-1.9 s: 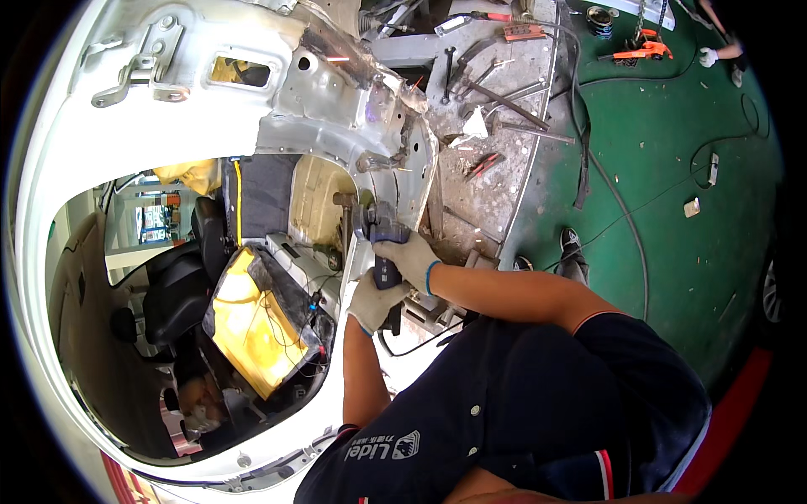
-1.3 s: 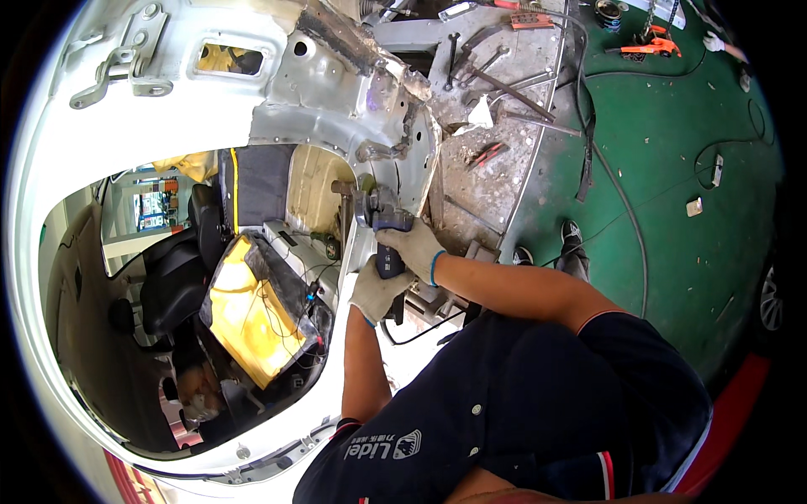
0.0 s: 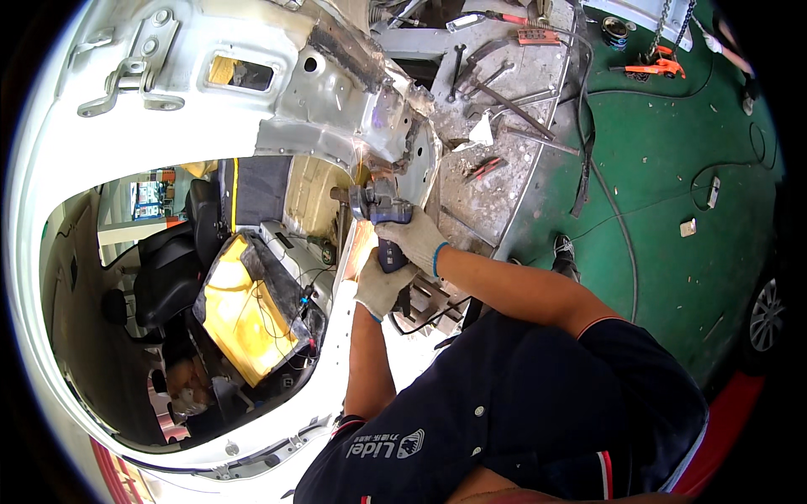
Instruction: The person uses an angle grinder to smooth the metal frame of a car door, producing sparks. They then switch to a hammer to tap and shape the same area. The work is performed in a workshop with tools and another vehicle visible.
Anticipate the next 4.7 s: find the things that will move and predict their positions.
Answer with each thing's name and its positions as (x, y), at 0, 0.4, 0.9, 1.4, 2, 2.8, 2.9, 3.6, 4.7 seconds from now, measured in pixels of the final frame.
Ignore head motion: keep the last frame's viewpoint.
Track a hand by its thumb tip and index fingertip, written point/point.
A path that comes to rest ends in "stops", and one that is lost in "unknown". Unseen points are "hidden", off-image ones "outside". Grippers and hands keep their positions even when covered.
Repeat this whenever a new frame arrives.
dark blue angle grinder: (388, 219) (388, 218) (386, 219) (386, 213) (415, 236) (409, 221) stops
left hand: (414, 268)/(398, 254) (416, 265)/(400, 254) (415, 267)/(399, 256) (414, 261)/(399, 251) (440, 291)/(423, 273) (433, 279)/(420, 254) (432, 279)/(418, 254) (429, 278)/(415, 256) (428, 275)/(410, 256)
right hand: (381, 228)/(393, 218) (379, 226)/(389, 218) (379, 224)/(388, 219) (375, 219)/(388, 213) (407, 250)/(409, 240) (397, 230)/(413, 220) (399, 231)/(416, 220) (395, 236)/(412, 222) (393, 236)/(409, 223)

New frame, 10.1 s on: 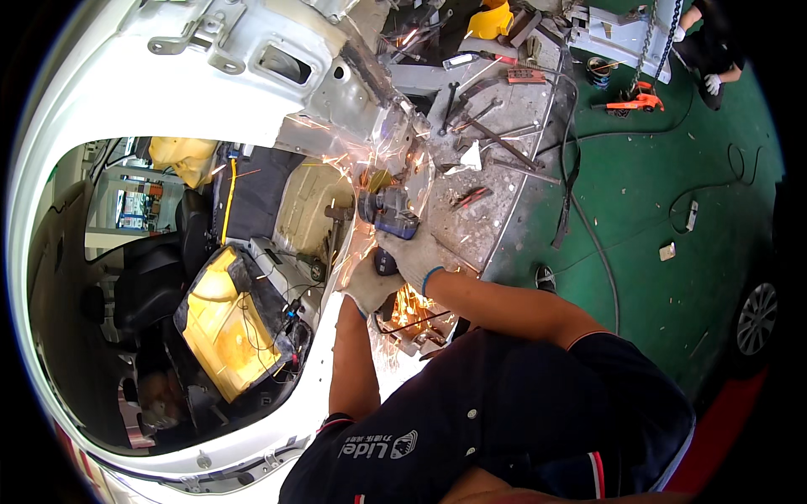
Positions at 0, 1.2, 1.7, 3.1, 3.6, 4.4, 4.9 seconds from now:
dark blue angle grinder: (392, 224) (392, 223) (393, 227) (397, 219) (394, 217) (394, 215) (398, 241)
left hand: (407, 277)/(393, 259) (410, 276)/(396, 254) (413, 279)/(398, 261) (415, 270)/(401, 248) (414, 269)/(399, 247) (411, 268)/(397, 247) (420, 290)/(403, 262)
right hand: (378, 235)/(400, 229) (379, 233)/(402, 227) (381, 237)/(398, 231) (382, 229)/(399, 218) (378, 227)/(395, 216) (379, 225)/(398, 216) (386, 269)/(386, 260)

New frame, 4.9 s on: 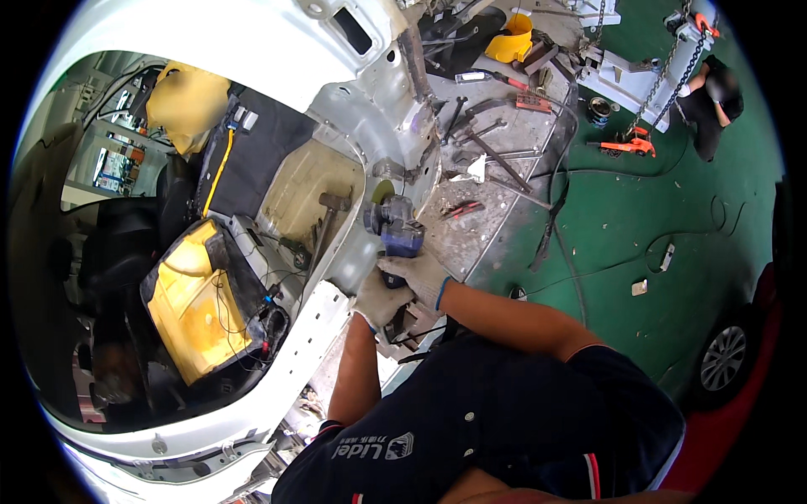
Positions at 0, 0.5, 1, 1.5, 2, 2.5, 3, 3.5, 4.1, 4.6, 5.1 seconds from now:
dark blue angle grinder: (398, 237) (402, 231) (399, 222) (397, 219) (395, 220) (396, 217) (394, 219) (394, 239) (398, 225) stops
left hand: (415, 288)/(400, 258) (427, 251)/(425, 209) (422, 251)/(434, 207) (419, 247)/(436, 207) (417, 247)/(437, 207) (419, 245)/(439, 206) (423, 241)/(441, 206) (420, 249)/(434, 220) (420, 232)/(435, 205) stops
right hand: (383, 263)/(383, 254) (405, 233)/(389, 224) (397, 230)/(391, 209) (407, 222)/(394, 208) (409, 218)/(394, 207) (409, 219)/(397, 209) (413, 215)/(402, 208) (382, 256)/(383, 243) (391, 240)/(388, 226) stops

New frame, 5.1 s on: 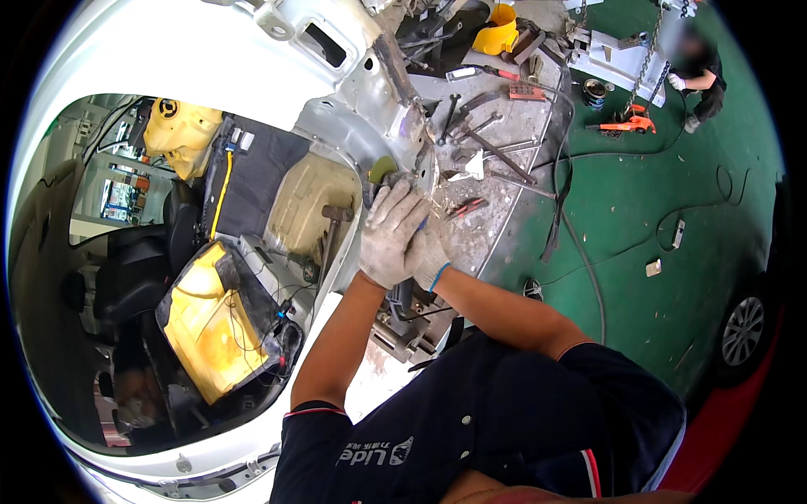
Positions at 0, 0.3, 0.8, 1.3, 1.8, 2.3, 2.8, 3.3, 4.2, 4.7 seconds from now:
dark blue angle grinder: (396, 226) (397, 223) (397, 224) (396, 223) (395, 225) (395, 226) (395, 221) (395, 222) (394, 242) (396, 236)
right hand: (397, 244)/(393, 234) (395, 238)/(390, 221) (398, 234)/(391, 217) (406, 224)/(398, 206) (401, 231)/(394, 214) (396, 242)/(393, 226) (396, 237)/(391, 219) (396, 229)/(389, 214) (392, 252)/(382, 242) (397, 243)/(384, 233)

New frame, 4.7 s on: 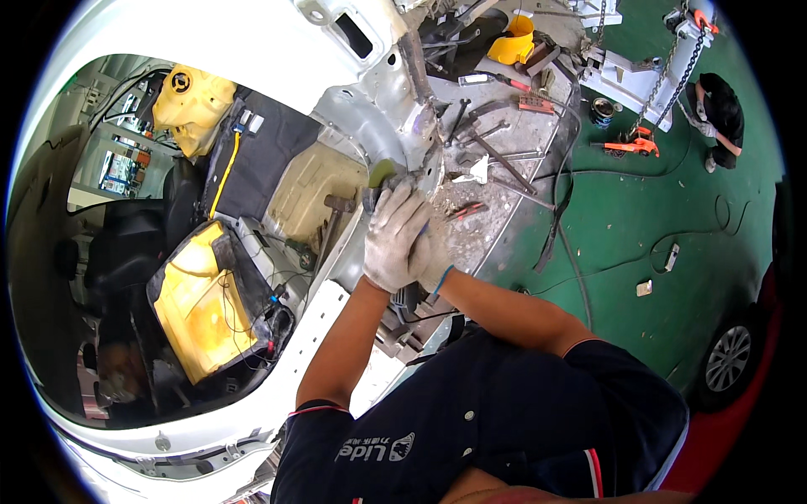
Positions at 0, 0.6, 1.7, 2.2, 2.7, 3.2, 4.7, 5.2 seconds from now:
dark blue angle grinder: (398, 231) (400, 215) (398, 214) (397, 212) stops
left hand: (419, 235)/(430, 207) (421, 222)/(432, 193) (418, 223)/(432, 193) (418, 219)/(428, 194) stops
right hand: (398, 238)/(385, 227) (402, 230)/(398, 216) (398, 223)/(394, 204) (394, 219)/(395, 197) (397, 216)/(396, 196) (393, 219)/(394, 196) (397, 218)/(391, 202) (391, 218)/(395, 195)

